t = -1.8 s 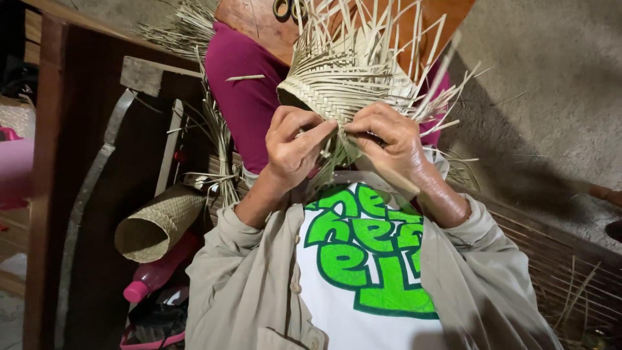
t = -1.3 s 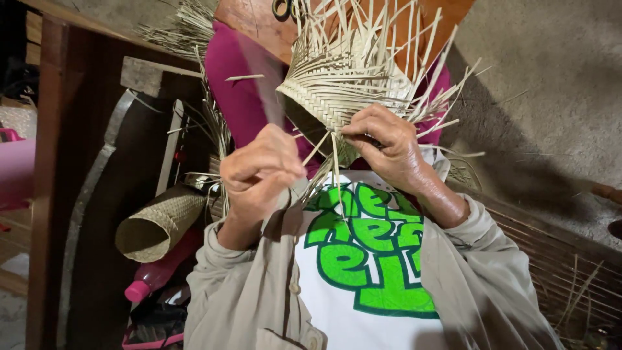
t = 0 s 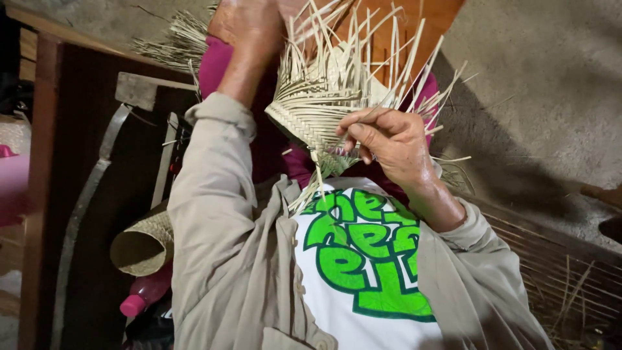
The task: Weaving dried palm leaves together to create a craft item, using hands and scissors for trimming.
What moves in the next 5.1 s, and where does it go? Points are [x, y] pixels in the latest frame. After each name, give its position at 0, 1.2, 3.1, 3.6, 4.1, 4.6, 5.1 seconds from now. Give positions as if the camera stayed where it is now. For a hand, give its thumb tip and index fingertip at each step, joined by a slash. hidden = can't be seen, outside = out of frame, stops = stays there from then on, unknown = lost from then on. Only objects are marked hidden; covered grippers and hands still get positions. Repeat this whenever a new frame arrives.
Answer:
black and yellow handled scissors: hidden [311, 177] hidden [286, 30] stops
left hand: outside/[270, 12] [310, 190]/[322, 149] unknown
right hand: [351, 126]/[343, 128] [324, 145]/[318, 138] [343, 165]/[341, 150] [339, 153]/[336, 142] [336, 152]/[336, 145] [332, 156]/[330, 146] [333, 154]/[328, 146]

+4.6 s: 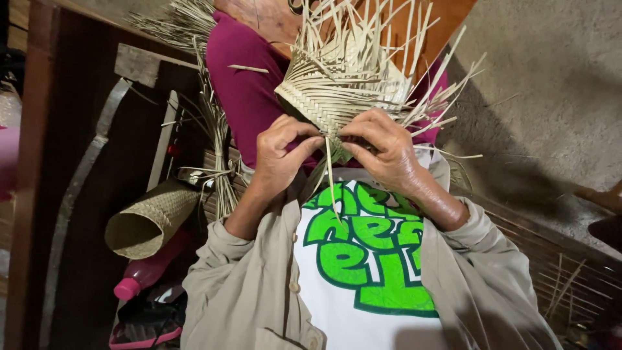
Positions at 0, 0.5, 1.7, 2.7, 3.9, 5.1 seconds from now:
left hand: [323, 137]/[319, 134] [322, 135]/[320, 133] [320, 137]/[319, 133] [326, 125]/[319, 123] [314, 121]/[316, 136] [318, 125]/[316, 121]
right hand: [341, 141]/[340, 131] [342, 139]/[338, 130] [351, 137]/[328, 120] [407, 156]/[392, 139] [358, 137]/[341, 131] [349, 132]/[346, 126]

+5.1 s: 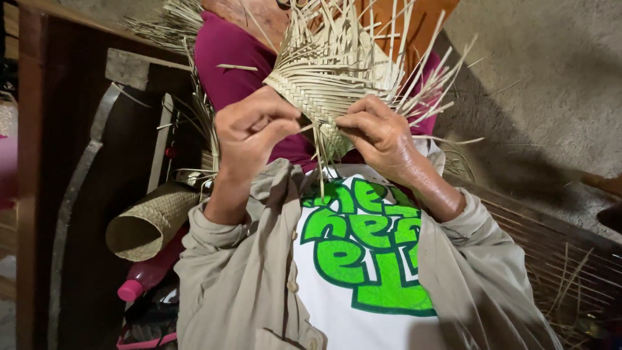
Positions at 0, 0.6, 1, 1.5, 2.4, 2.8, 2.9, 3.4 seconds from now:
partly woven palm leaf basket with loose strands: [328, 87] [328, 84] [328, 83] [326, 82] [323, 80] [333, 77] [334, 79] [356, 70]
left hand: [304, 121]/[302, 117] [321, 124]/[315, 118] [321, 129]/[315, 120] [325, 125]/[316, 111] [317, 111]/[311, 117] [325, 101]/[319, 107] [326, 102]/[319, 105] [345, 108]/[344, 113]
right hand: [340, 127]/[336, 121] [342, 128]/[338, 122] [338, 131]/[334, 124] [340, 130]/[332, 124] [384, 134]/[363, 119] [445, 117]/[446, 101] [413, 123]/[411, 106] [372, 129]/[365, 115]

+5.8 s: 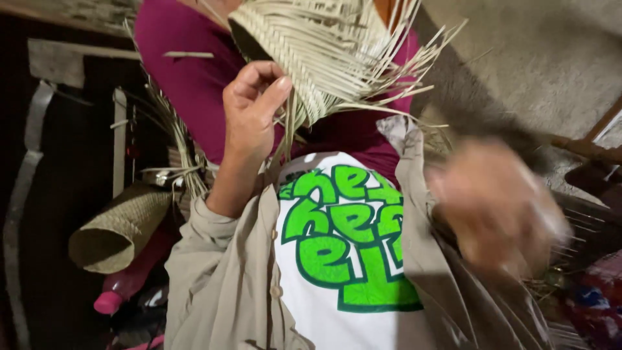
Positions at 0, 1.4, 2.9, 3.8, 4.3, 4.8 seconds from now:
left hand: [288, 82]/[284, 77] [288, 94]/[280, 92] [300, 111]/[304, 104] [295, 113]/[293, 111] [296, 108]/[293, 108] [296, 104]/[293, 102]
right hand: [443, 196]/[455, 217] [331, 120]/[311, 110] [320, 113]/[318, 107] [318, 114]/[318, 106] [317, 112]/[317, 106] [316, 103]/[311, 97]

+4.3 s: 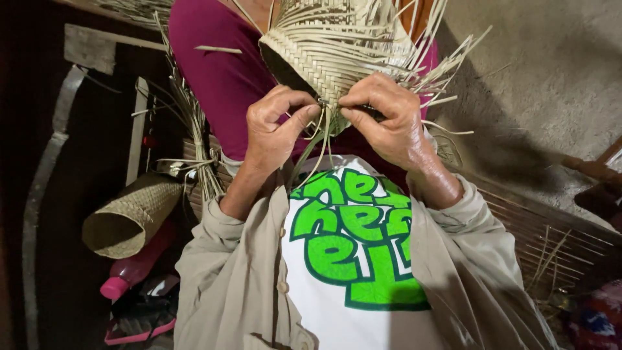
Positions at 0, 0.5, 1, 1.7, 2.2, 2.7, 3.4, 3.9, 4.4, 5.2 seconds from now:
partly woven palm leaf basket with loose strands: [327, 55] [325, 53] [326, 55] [314, 52] [322, 60] [327, 60] [312, 56] stops
left hand: [319, 104]/[316, 104] [319, 100]/[316, 98] [306, 113]/[306, 91] [315, 98]/[313, 100] [304, 84]/[302, 80] [317, 92]/[301, 75] [291, 82]/[291, 107] [292, 84]/[295, 102] [285, 82]/[295, 106] [291, 94]/[296, 108]
right hand: [340, 108]/[340, 102] [339, 100]/[335, 93] [352, 110]/[331, 93] [342, 98]/[319, 77] [388, 111]/[372, 93] [412, 118]/[400, 101] [349, 109]/[332, 94] [340, 109]/[322, 98] stops

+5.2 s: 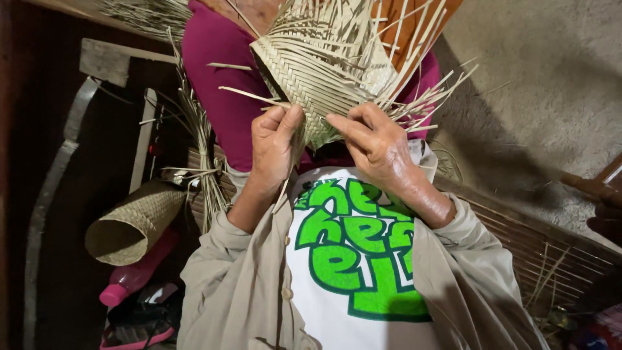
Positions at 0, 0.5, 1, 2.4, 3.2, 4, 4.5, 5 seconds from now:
left hand: [297, 111]/[301, 123] [302, 112]/[304, 123] [314, 111]/[312, 127] [305, 124]/[304, 121] [315, 115]/[313, 114] [323, 122]/[316, 116] [329, 120]/[319, 109] [286, 122]/[281, 113]

